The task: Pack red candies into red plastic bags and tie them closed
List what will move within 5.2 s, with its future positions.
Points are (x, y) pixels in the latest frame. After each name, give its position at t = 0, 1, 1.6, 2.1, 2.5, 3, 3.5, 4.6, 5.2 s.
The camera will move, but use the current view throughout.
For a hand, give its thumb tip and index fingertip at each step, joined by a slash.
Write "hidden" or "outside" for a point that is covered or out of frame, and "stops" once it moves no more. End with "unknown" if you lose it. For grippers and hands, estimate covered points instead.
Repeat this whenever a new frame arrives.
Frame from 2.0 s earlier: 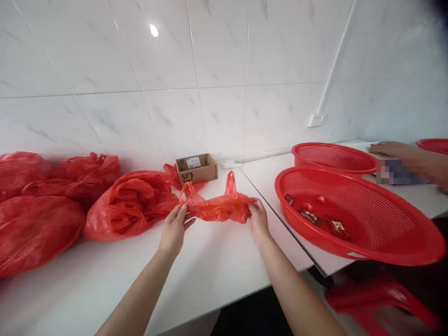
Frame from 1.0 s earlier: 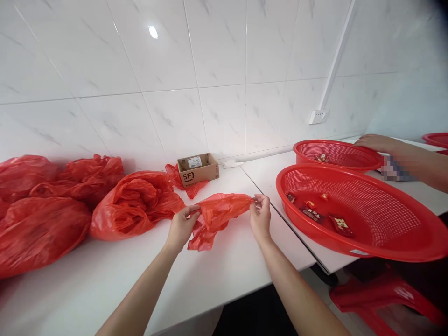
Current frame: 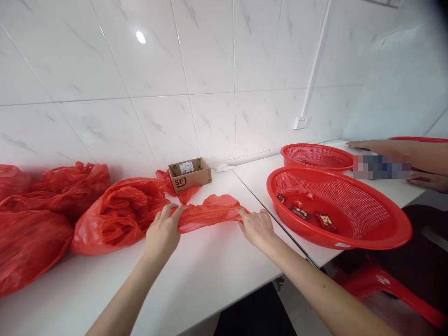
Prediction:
red plastic bag: (210, 214) (216, 250) hidden hidden hidden (225, 277) (211, 276) (217, 272) (216, 272)
red plastic colander basket: (333, 207) (333, 207) (329, 202) (281, 204) stops
dark red candy packet with white label: (300, 213) (300, 213) (300, 213) (300, 213) (267, 208) (264, 190) (223, 262) stops
dark red and silver candy packet: (280, 198) (280, 198) (280, 198) (280, 198) (280, 198) (280, 198) (280, 198) (252, 200) (208, 281)
left hand: (174, 229)/(188, 211) (181, 257)/(184, 245) unknown
right hand: (243, 219)/(241, 213) (258, 247)/(243, 227) (311, 223)/(297, 212) (256, 200)/(254, 194) (270, 221)/(260, 207) (266, 192)/(261, 189) (234, 243)/(221, 234) (256, 200)/(246, 193) unknown

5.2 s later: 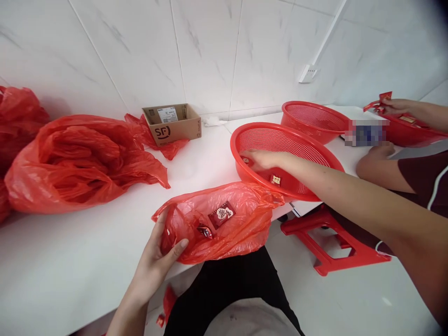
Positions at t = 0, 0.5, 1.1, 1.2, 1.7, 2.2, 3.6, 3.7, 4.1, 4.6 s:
red plastic bag: (214, 224) (214, 226) (214, 228) (214, 227) (214, 225) (213, 224) (200, 226) (201, 226) (200, 224) (200, 222)
red candy packet with round logo: (250, 153) (256, 146) (227, 217) (227, 217) (227, 217) (227, 217) hidden hidden hidden hidden
orange-red candy packet: hidden (259, 140) (233, 178) (233, 181) (223, 216) (223, 216) (223, 216) (223, 216) hidden hidden
dark red candy packet with gold label: (276, 180) (276, 180) (276, 180) (276, 180) (276, 180) (274, 166) (205, 197) stops
small orange-red wrapped candies: (282, 161) (282, 161) (282, 161) (282, 161) hidden hidden hidden (265, 144) (219, 188) (209, 213)

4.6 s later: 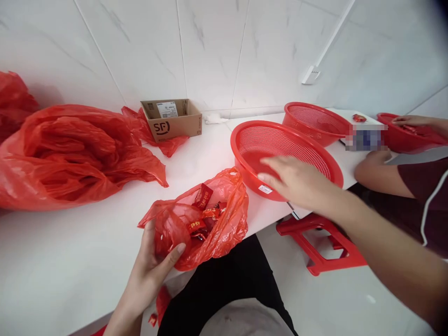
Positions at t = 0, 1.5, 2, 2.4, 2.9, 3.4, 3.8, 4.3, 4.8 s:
red plastic bag: (199, 224) (202, 231) (206, 173) (210, 188) (240, 252) (217, 257) (207, 237) (221, 227) (233, 216)
left hand: (181, 238)/(157, 207) (104, 229)/(105, 208) unknown
right hand: (257, 182)/(253, 170) (273, 168)/(272, 167) (319, 94)/(331, 89) (316, 84)/(320, 83) (295, 92)/(291, 105) unknown

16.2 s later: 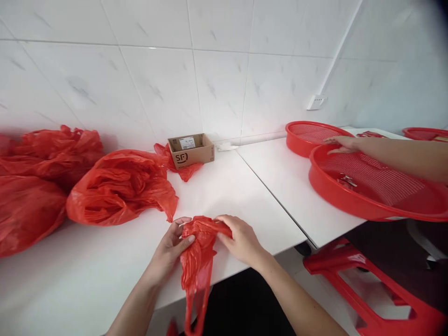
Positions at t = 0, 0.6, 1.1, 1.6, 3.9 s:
red plastic bag: (199, 250) (223, 224) (240, 228) (249, 227) hidden
left hand: (193, 234)/(191, 221) (187, 219)/(185, 213) (207, 225)/(205, 232) unknown
right hand: (223, 231)/(217, 219) (275, 202)/(272, 205) (288, 215)/(287, 218) (242, 261)/(220, 256) (280, 177)/(271, 168)

